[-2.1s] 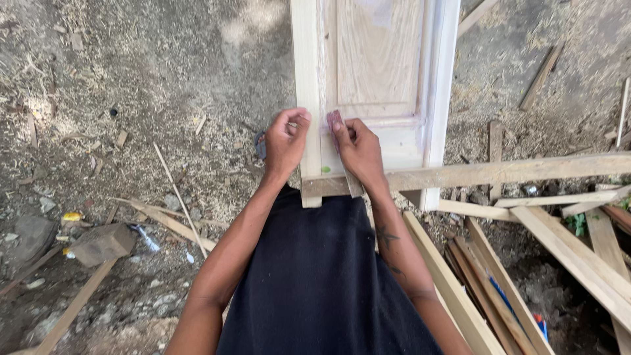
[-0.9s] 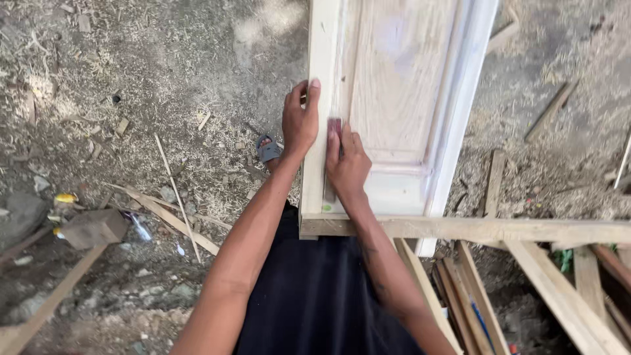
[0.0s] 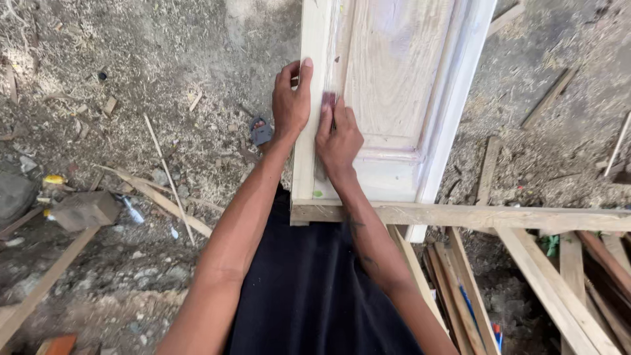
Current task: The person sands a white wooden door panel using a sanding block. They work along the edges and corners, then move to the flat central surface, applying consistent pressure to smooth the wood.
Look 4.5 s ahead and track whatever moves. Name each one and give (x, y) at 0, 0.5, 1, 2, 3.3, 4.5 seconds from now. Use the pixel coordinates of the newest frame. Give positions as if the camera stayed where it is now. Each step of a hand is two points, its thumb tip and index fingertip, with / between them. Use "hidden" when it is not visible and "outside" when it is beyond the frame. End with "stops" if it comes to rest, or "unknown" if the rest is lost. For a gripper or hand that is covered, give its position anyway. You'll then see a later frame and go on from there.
wooden sanding block with reddish sandpaper: (325, 128) (322, 112) (325, 119) (322, 124) (321, 103) (325, 118)
right hand: (327, 107)/(337, 95) (323, 95)/(331, 81) (326, 99)/(332, 86) (325, 101)/(332, 87) (323, 79)/(332, 66) (325, 98)/(333, 88)

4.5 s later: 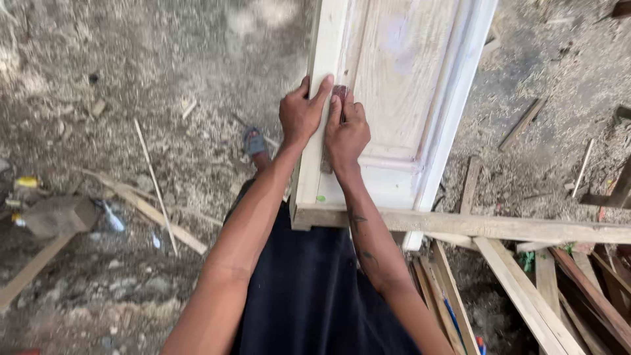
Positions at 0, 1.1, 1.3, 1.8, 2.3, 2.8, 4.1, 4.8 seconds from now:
wooden sanding block with reddish sandpaper: (334, 120) (335, 124) (331, 149) (338, 113) (333, 110) (349, 152) (340, 175) (344, 180)
left hand: (330, 81)/(317, 84) (326, 79)/(312, 81) (326, 78)/(317, 82) (328, 71)/(319, 75) (326, 73)/(319, 78) (339, 86)/(318, 81) (322, 138)/(298, 125) (332, 145)/(311, 134)
right hand: (336, 102)/(344, 92) (340, 103)/(345, 94) (332, 126)/(339, 116) (341, 86)/(349, 78) (334, 89)/(340, 81) (346, 124)/(345, 113) (335, 150)/(342, 143) (336, 169)/(348, 153)

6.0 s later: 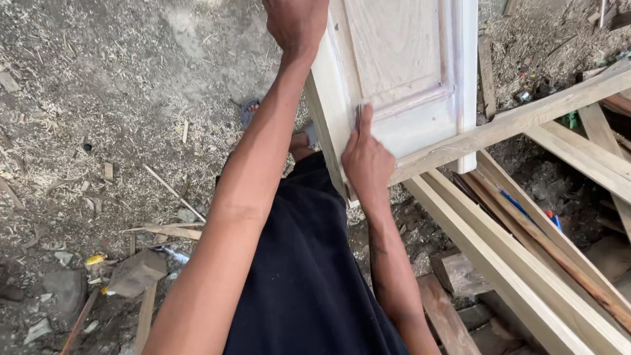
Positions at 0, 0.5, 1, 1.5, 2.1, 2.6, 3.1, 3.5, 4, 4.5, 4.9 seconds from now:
wooden sanding block with reddish sandpaper: (356, 138) (357, 141) (361, 126) (361, 129) (377, 136) (371, 126) (367, 115) (367, 126) (366, 116) (366, 127) (365, 113)
left hand: outside outside outside (352, 23)/outside (353, 26)/(366, 4) (354, 21)/outside (348, 15)/(356, 4) stops
right hand: (353, 134)/(371, 105) (354, 140)/(369, 109) (356, 125)/(376, 96) (355, 128)/(382, 112) (373, 138)/(391, 126) (367, 135)/(381, 108) (366, 131)/(374, 106) (364, 131)/(374, 110) (362, 122)/(372, 106) (362, 124)/(373, 107) (360, 119)/(371, 100)

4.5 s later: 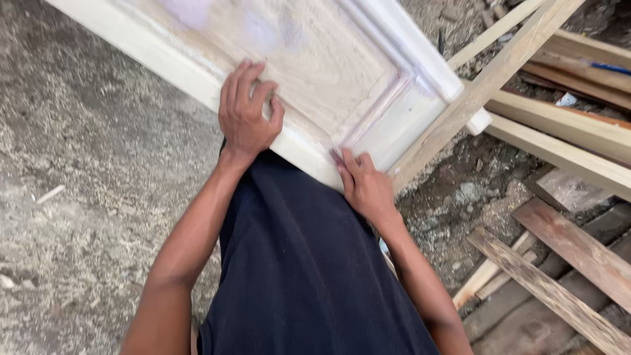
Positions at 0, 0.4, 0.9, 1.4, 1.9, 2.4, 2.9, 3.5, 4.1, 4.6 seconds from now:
wooden sanding block with reddish sandpaper: (343, 166) (336, 153) (345, 169) (336, 154) (349, 167) (373, 127) (373, 143) (359, 138) (390, 104) (402, 93)
left hand: (270, 96)/(271, 85) (270, 98)/(270, 87) (271, 96)/(272, 87) (272, 96)/(272, 86) (271, 94)/(272, 86) (271, 93)/(272, 85) (274, 92)/(273, 84) (336, 15)/outside (338, 11)/(339, 2) (340, 11)/(341, 2)
right hand: (338, 165)/(341, 144) (334, 162)/(335, 140) (342, 170)/(342, 150) (336, 160)/(337, 138) (350, 167)/(347, 147) (366, 134)/(372, 115) (372, 134)/(389, 122) (362, 133)/(381, 126) (389, 101)/(408, 94) (398, 95)/(418, 88)

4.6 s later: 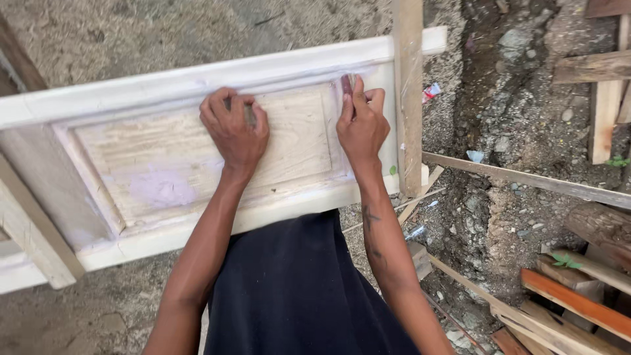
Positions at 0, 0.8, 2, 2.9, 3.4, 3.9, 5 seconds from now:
wooden sanding block with reddish sandpaper: (349, 101) (342, 111) (340, 108) (345, 101) (348, 115) (347, 115) (351, 127)
left hand: (254, 110)/(249, 106) (254, 112)/(249, 109) (340, 105)/(338, 93) (357, 90)/(351, 95) (357, 102)/(349, 104) (357, 102)/(351, 106) (362, 105)/(351, 118)
right hand: (348, 105)/(357, 86) (340, 112)/(348, 91) (336, 112)/(346, 84) (337, 115)/(347, 93) (341, 118)/(355, 90) (341, 118)/(354, 91) (346, 124)/(357, 97)

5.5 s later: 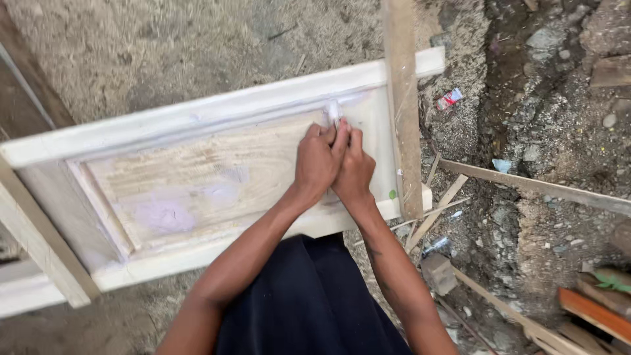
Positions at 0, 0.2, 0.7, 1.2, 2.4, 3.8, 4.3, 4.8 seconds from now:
wooden sanding block with reddish sandpaper: (338, 141) (336, 140) (339, 151) (334, 136) (335, 139) (344, 141) (336, 121) (341, 136)
left hand: (346, 128)/(341, 133) (347, 128)/(339, 135) (347, 138)/(341, 145) (344, 120)/(336, 134) (350, 129)/(336, 139) (350, 137)/(340, 135) (344, 120)/(337, 118) (348, 134)/(340, 129)
right hand: (331, 143)/(341, 118) (330, 150)/(341, 123) (330, 156)/(343, 129) (324, 145)/(335, 122) (330, 150)/(344, 122) (342, 139)/(354, 118) (336, 128)/(349, 104) (342, 136)/(351, 115)

